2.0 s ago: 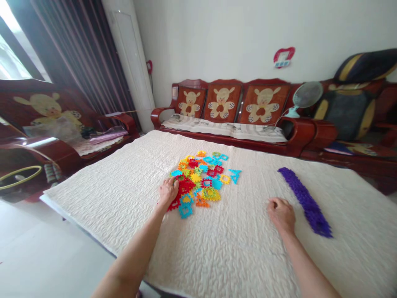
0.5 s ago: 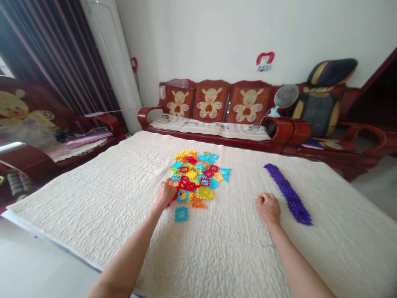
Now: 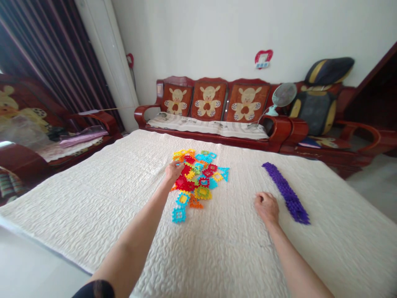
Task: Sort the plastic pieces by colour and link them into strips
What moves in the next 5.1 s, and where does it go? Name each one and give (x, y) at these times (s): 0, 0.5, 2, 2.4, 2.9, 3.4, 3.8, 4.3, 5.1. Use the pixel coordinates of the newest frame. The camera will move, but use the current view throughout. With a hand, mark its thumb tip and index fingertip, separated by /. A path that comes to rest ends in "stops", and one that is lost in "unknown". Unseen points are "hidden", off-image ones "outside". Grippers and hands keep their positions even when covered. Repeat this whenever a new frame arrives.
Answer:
pile of colourful plastic pieces: (195, 175) (192, 177) (198, 176) (199, 180) (202, 181) (202, 181) (203, 180) (205, 179) (208, 176)
blue square window piece: (179, 215) (179, 215) (179, 215) (179, 215) (179, 215) (179, 215) (179, 215) (179, 215) (195, 199)
left hand: (182, 166)/(180, 164) (192, 215)/(193, 192) (182, 150)/(184, 154) (185, 150)/(186, 153) (196, 153)/(197, 156) (185, 159)/(186, 160) (185, 165)/(187, 166) (195, 164)/(193, 159) (200, 200)/(204, 181)

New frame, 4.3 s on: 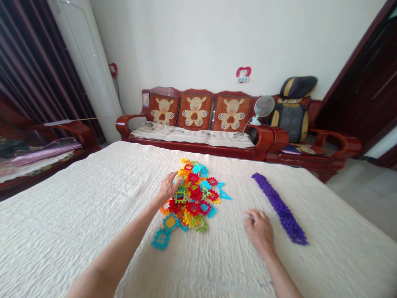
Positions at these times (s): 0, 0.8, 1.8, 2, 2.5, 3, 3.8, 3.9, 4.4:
blue triangular piece: (221, 186) (221, 186) (221, 186) (221, 186) hidden hidden (228, 188) (227, 188) (237, 180)
blue square window piece: (161, 239) (181, 223) (182, 232) (182, 232) (182, 232) (182, 232) (182, 232) (182, 232) hidden
left hand: (180, 180)/(178, 174) (187, 226)/(190, 200) (187, 175)/(189, 172) stops
right hand: (251, 218)/(247, 214) (251, 218)/(247, 214) (250, 218)/(247, 214) (250, 218)/(246, 213) (221, 186)/(215, 184) (202, 176)/(198, 173) (228, 190)/(224, 185) (229, 189)/(225, 185) (239, 183)/(238, 177)

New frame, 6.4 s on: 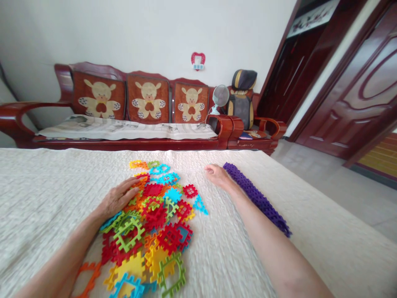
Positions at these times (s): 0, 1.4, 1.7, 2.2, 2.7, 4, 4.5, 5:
blue triangular piece: (200, 205) (208, 186) (212, 167) (210, 168) hidden (214, 168) stops
blue square window piece: (171, 178) (171, 178) (171, 178) (171, 178) (171, 178) (206, 179) stops
right hand: (207, 177)/(204, 173) (213, 188)/(206, 185) (216, 169)/(210, 164) (214, 169)/(206, 166) (205, 170)/(196, 164) (211, 185)/(203, 175) (205, 187)/(202, 175) (206, 187)/(201, 176)

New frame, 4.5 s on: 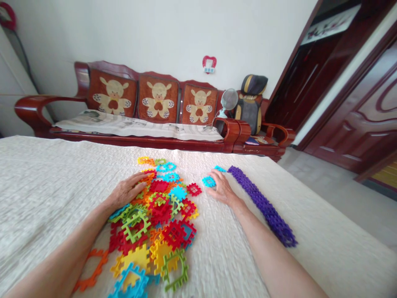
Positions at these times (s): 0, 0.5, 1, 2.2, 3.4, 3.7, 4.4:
blue square window piece: (209, 182) (209, 182) (221, 171) (217, 172) (221, 172) stops
solid blue square piece: (178, 193) (178, 193) (178, 193) (178, 193) (177, 193) (183, 184) (201, 177)
right hand: (210, 188)/(208, 175) (211, 188)/(207, 177) (220, 175)/(224, 168) (215, 173)/(214, 168) (180, 195)/(184, 194) (190, 181)/(191, 184) (209, 180)/(204, 177)

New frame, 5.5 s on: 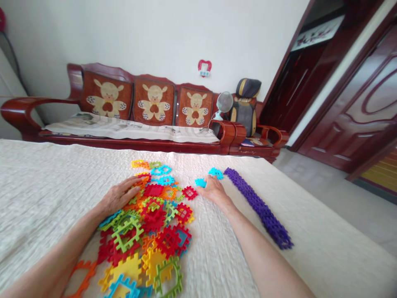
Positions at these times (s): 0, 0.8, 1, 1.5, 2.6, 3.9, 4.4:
solid blue square piece: (201, 183) (217, 174) (217, 174) (216, 175) (216, 175) (216, 175) hidden
blue square window piece: (166, 180) (166, 180) (166, 180) (166, 180) (198, 187) (206, 188) (222, 176)
right hand: (200, 187)/(204, 182) (218, 179)/(222, 174) (217, 179)/(222, 175) (194, 182)/(191, 175) (202, 192)/(194, 181) (203, 193)/(205, 184) (218, 179)/(223, 169)

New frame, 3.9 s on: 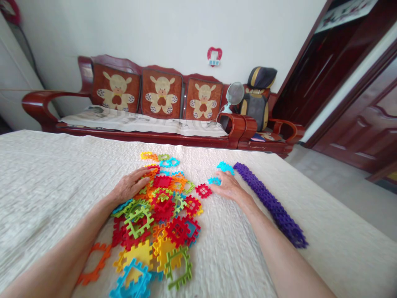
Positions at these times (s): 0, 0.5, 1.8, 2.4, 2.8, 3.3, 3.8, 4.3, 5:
blue square window piece: (215, 181) (232, 170) (230, 172) (230, 172) (230, 172) (230, 172) (230, 172) (230, 172) hidden
blue square window piece: hidden hidden (174, 174) (177, 174) (194, 173) (214, 181) (216, 184) (217, 185) (231, 173)
right hand: (212, 186)/(214, 177) (228, 173)/(233, 163) (191, 175)/(186, 172) (181, 177)/(181, 177) (196, 175)/(197, 172) (218, 182)/(215, 179) (217, 191)/(215, 175) (218, 192)/(213, 178) (230, 174)/(235, 167)

